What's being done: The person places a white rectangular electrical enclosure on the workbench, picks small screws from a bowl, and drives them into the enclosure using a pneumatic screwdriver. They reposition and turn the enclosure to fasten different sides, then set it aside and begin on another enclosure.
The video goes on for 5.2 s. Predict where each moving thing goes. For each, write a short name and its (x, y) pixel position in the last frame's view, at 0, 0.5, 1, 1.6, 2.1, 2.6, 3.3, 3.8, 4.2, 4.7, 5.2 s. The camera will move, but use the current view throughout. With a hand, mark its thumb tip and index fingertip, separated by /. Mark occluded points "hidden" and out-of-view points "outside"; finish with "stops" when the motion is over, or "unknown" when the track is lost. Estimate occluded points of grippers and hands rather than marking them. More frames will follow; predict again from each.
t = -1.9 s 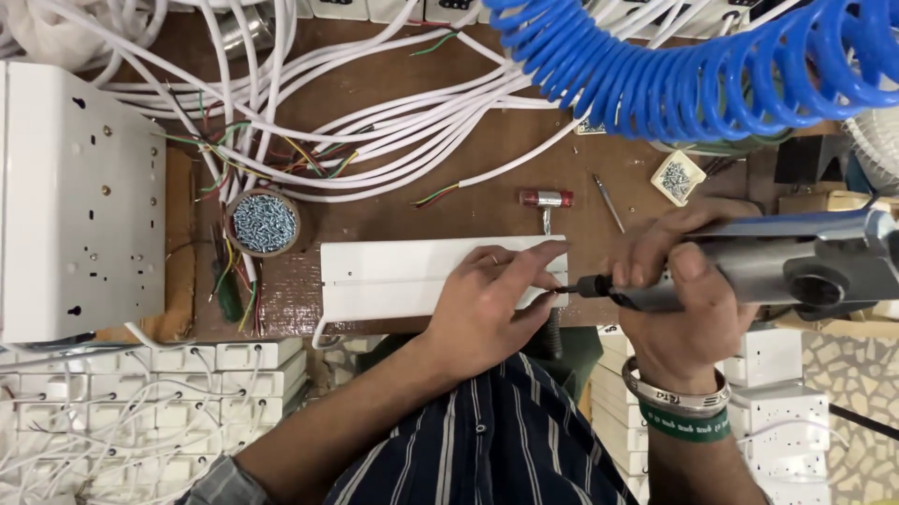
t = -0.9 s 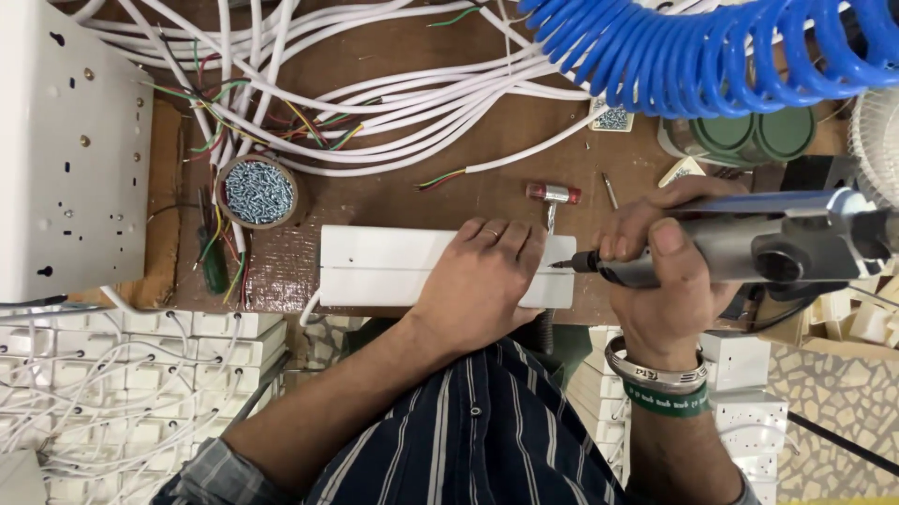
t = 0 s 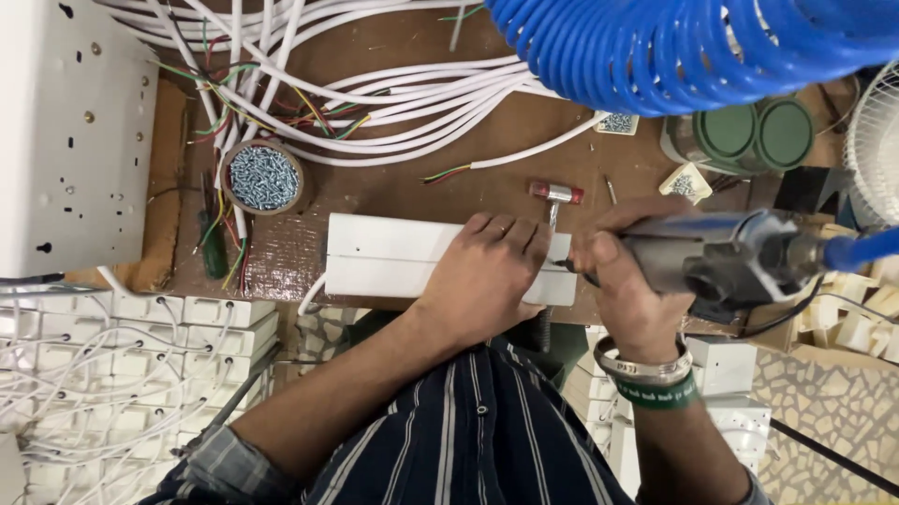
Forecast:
white rectangular electrical enclosure: (449, 262) (447, 259) (446, 256) (459, 274) (459, 274) (459, 274) (459, 274) (459, 274) (459, 274) (353, 287) (347, 285)
silver pneumatic screwdriver: (709, 257) (721, 255) (713, 255) (742, 242) (778, 296) (772, 284) (542, 270) (473, 304) (323, 186) (287, 227) (326, 198)
small silver screw: hidden hidden hidden hidden hidden hidden (391, 318) (352, 341) (273, 267) (202, 309) hidden
left hand: (530, 310)/(533, 233) (534, 309)/(535, 229) (533, 308)/(533, 227) (444, 210)/(435, 170) (252, 200)/(251, 187) (321, 241)/(322, 219) (388, 329)/(388, 292) (363, 344)/(317, 291) (298, 268)/(207, 224) (314, 267)/(261, 246) (301, 268)/(266, 270)
right hand: (596, 237)/(616, 219) (621, 233)/(636, 229) (610, 238)/(627, 229) (622, 243)/(626, 225) (621, 289)/(725, 247) (716, 266)/(696, 208) (528, 276)/(504, 223) (404, 324)/(401, 260) (250, 206)/(260, 159) (213, 256)/(223, 191) (241, 228)/(247, 130)

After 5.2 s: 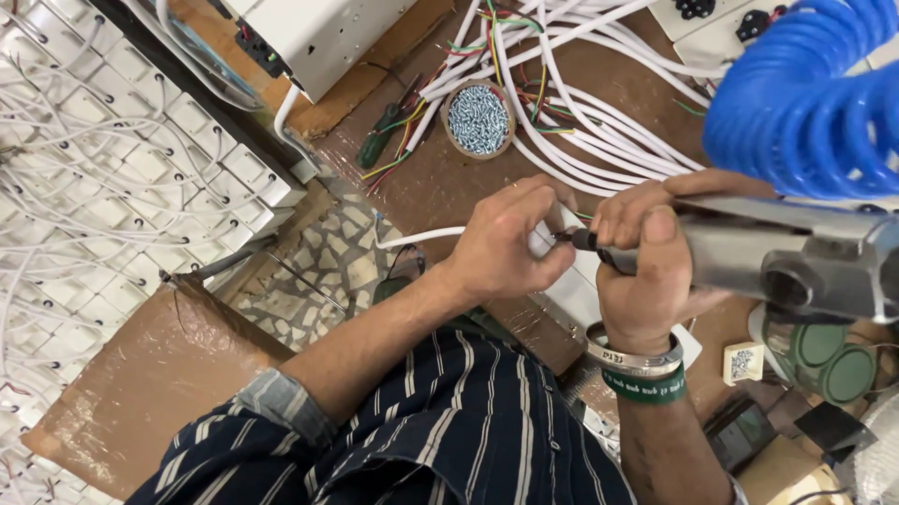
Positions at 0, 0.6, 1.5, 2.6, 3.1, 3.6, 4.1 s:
white rectangular electrical enclosure: (597, 292) (591, 291) (578, 289) (617, 307) (646, 314) (728, 346) outside
silver pneumatic screwdriver: (744, 252) (736, 267) (731, 259) (793, 235) (679, 262) (722, 292) (722, 292)
left hand: (566, 250)/(551, 233) (563, 244)/(556, 219) (563, 244)/(558, 212) (545, 270)/(565, 189) (531, 280)/(569, 200) (605, 310)/(658, 253) outside/(876, 463)
right hand: (657, 217)/(723, 163) (641, 225)/(682, 198) (637, 219)/(680, 185) (766, 244)/(805, 230) (698, 290)/(728, 270) (677, 384)/(689, 366) outside

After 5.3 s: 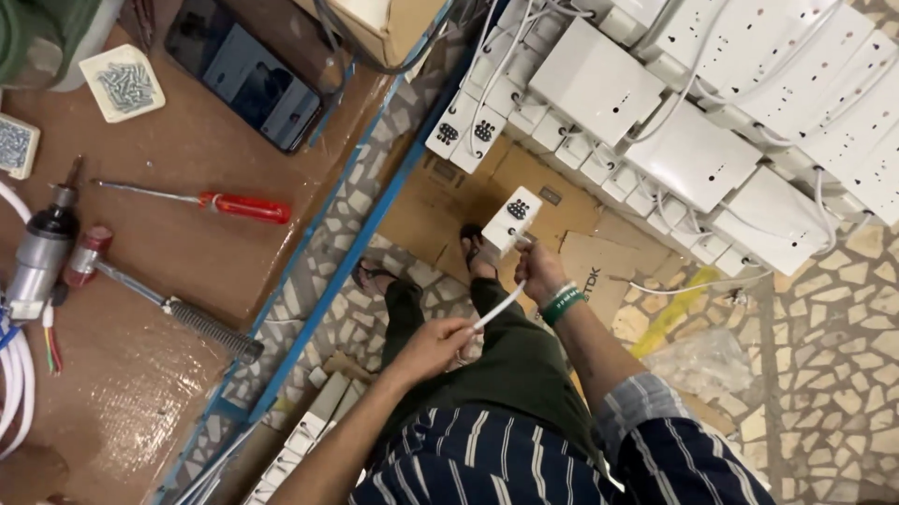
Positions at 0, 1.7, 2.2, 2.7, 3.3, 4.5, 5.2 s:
white rectangular electrical enclosure: (508, 223) (546, 150) (515, 145) (531, 131) (531, 131) hidden hidden
right hand: (527, 249)/(521, 249) (522, 150)/(566, 144) (509, 156)/(543, 142) (503, 230)/(507, 219) (567, 145)/(566, 148) unknown

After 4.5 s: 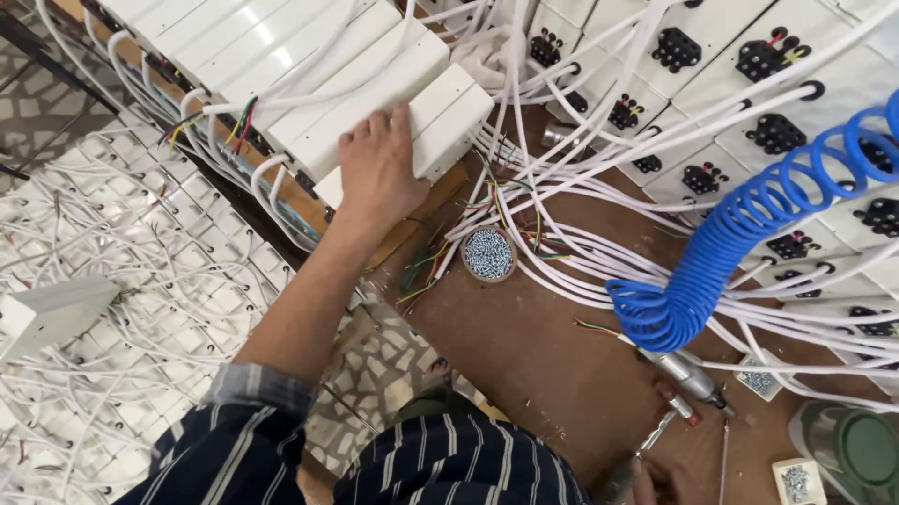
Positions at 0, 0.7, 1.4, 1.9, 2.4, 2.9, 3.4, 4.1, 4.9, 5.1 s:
white rectangular electrical enclosure: (414, 137) (488, 354) (716, 425) stops
left hand: (413, 182)/(392, 104) (437, 399)/(455, 305) (636, 425)/(673, 355) (597, 402)/(590, 351) (576, 415)/(569, 399) (586, 449)/(579, 430) (576, 442)/(576, 423) (523, 429)/(526, 429) (564, 292)/(582, 279) (627, 320)/(635, 312)

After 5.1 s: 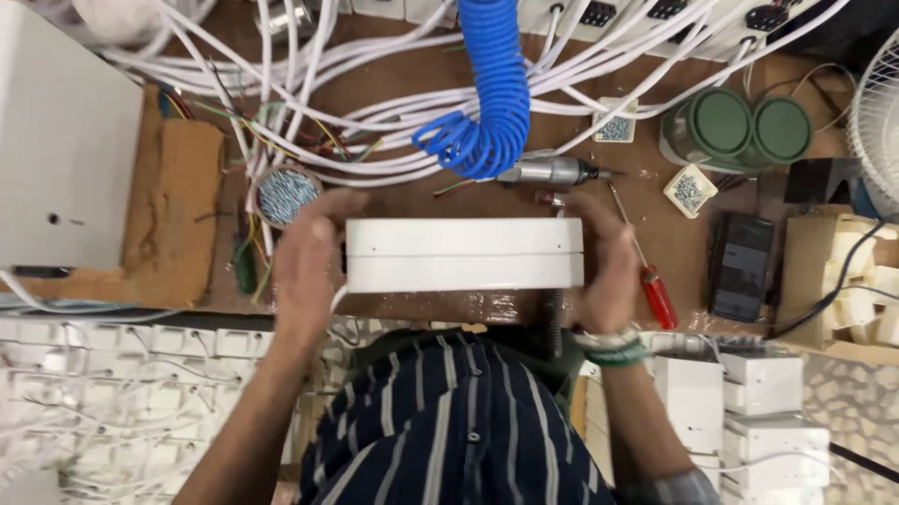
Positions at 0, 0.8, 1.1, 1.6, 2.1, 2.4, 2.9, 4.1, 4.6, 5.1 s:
white rectangular electrical enclosure: (464, 255) (466, 252) (455, 262) (460, 256) (454, 260) (469, 259) (475, 261) (467, 253) (493, 254) (493, 254)
silver pneumatic screwdriver: (548, 171) (548, 171) (548, 171) (548, 171) (548, 171) (548, 171) (548, 171) (548, 171) (562, 171) (721, 250)
small red-headed mallet: (558, 208) (558, 208) (558, 208) (584, 218) (642, 212) (522, 184) (342, 202) (565, 219) stops
left hand: (332, 215)/(348, 197) (475, 255)/(429, 197) (495, 301)/(464, 219) (491, 299)/(460, 213) (473, 311)/(447, 227) (483, 316)/(453, 227) (476, 321)/(457, 236) (493, 292)/(473, 226) (310, 283)/(290, 267) (290, 220)/(294, 220)
right hand: (621, 225)/(581, 198) (633, 236)/(567, 226) (630, 233)/(584, 235) (578, 308)/(596, 284) (713, 293)/(699, 226) (599, 247)/(568, 170) (415, 206)/(359, 169) (586, 282)/(606, 268) (562, 191)/(568, 145) (733, 258)/(677, 216)

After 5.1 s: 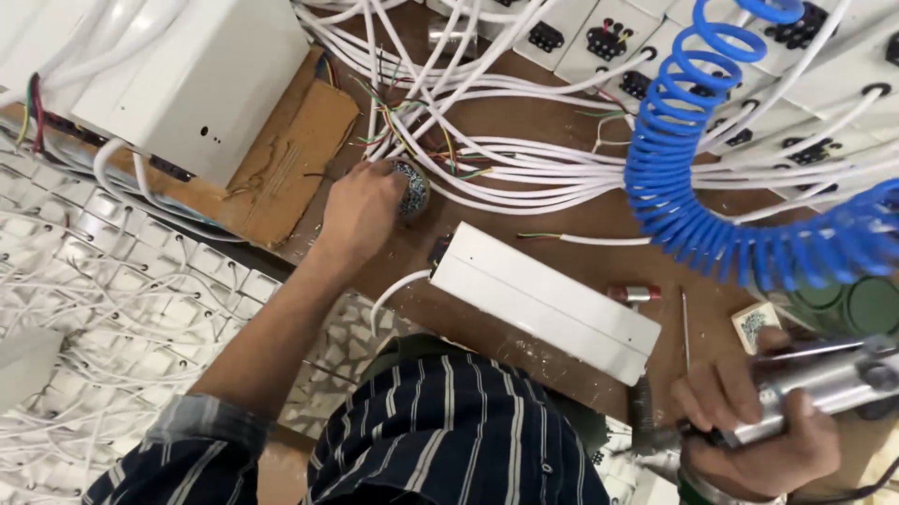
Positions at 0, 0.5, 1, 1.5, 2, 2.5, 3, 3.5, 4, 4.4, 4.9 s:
silver pneumatic screwdriver: (801, 393) (704, 312) (700, 295) (783, 297) (756, 287) (735, 280) (718, 276) (692, 279) (633, 239) (602, 240) (586, 240)
small silver screw: hidden hidden hidden (540, 296) (538, 293) (533, 291) (526, 294) (514, 299) (484, 255) stops
left hand: (390, 194)/(391, 195) (385, 200)/(384, 199) (462, 296)/(477, 281) (523, 303)/(535, 291) (525, 302)/(526, 280) (526, 305)/(530, 271) (517, 302)/(520, 261) (507, 307)/(505, 243) (487, 267)/(467, 201) (482, 270)/(457, 202) (484, 265)/(452, 206)
right hand: (811, 405)/(766, 345) (753, 294)/(724, 245) (729, 267)/(715, 215) (794, 273)/(788, 214) (771, 257)/(761, 204) (747, 260)/(739, 196) (723, 258)/(717, 197) (679, 261)/(680, 208) (557, 226)/(585, 178) (526, 231)/(551, 170) (500, 234)/(517, 204)

